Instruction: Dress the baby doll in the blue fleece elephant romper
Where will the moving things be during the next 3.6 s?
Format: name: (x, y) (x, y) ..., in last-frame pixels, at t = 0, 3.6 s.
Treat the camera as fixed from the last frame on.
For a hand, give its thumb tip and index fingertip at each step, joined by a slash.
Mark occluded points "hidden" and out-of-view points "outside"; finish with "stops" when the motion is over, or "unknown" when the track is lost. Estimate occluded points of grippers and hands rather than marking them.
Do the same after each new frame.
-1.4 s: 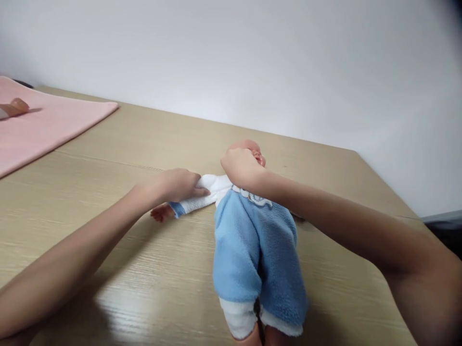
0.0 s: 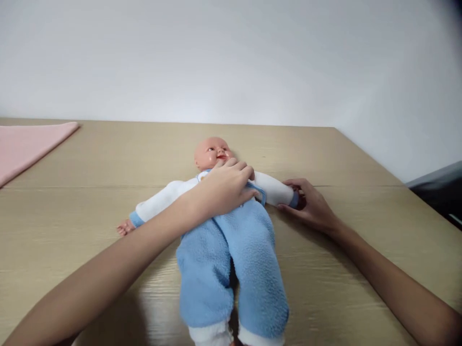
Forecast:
left hand: (255, 193)/(248, 184) (230, 174)/(239, 173)

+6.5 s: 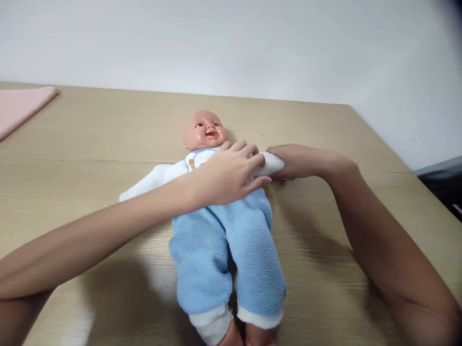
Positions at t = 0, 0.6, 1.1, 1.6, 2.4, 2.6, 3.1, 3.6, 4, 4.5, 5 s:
baby doll: (215, 192) (215, 191) (216, 191) (217, 192) (218, 191) (219, 190) (217, 190) (224, 186) (225, 188) (234, 193) hidden
blue fleece elephant romper: (225, 233) (224, 229) (225, 225) (226, 223) (228, 223) (228, 223) (225, 224) (225, 220) (223, 230) (223, 253) hidden
left hand: (268, 176)/(260, 165) (195, 223)/(199, 208) (206, 333)/(188, 293) unknown
right hand: (272, 174)/(269, 170) (240, 175)/(224, 157) (232, 169)/(219, 159) (231, 167)/(219, 158) (253, 173)/(240, 151) (271, 177)/(257, 154) (275, 178)/(271, 165) (302, 160)/(297, 142) (318, 153)/(316, 124) (329, 154)/(341, 122) (294, 109)/(320, 68)

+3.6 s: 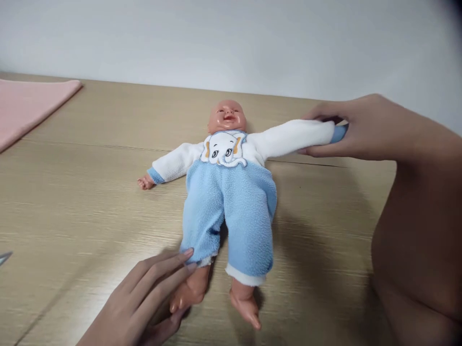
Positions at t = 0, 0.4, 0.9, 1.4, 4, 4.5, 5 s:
baby doll: (227, 171) (229, 173) (236, 176) hidden (186, 145) (191, 154) (190, 151)
blue fleece elephant romper: (227, 204) (225, 210) (223, 226) hidden (167, 195) (171, 204) (169, 203)
left hand: (175, 295)/(194, 268) (220, 277)/(227, 197) (299, 146)/(299, 126) unknown
right hand: (302, 150)/(300, 134) (315, 142)/(316, 115) (322, 139)/(335, 111) (293, 98)/(316, 61) (205, 175)/(216, 166) (200, 175)/(207, 143) (214, 167)/(218, 162)

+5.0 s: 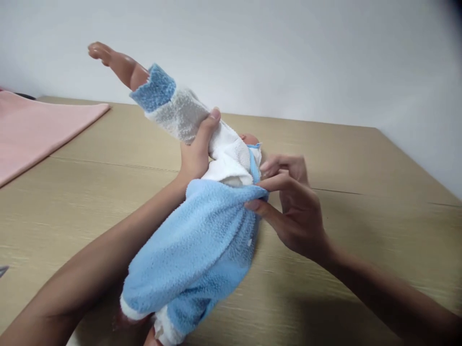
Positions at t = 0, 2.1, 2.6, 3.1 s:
blue fleece elephant romper: (199, 245) (213, 249) (208, 238) (199, 238)
right hand: (245, 203)/(251, 199) (243, 183)/(243, 182) (255, 177)/(266, 179) (260, 229)/(263, 216)

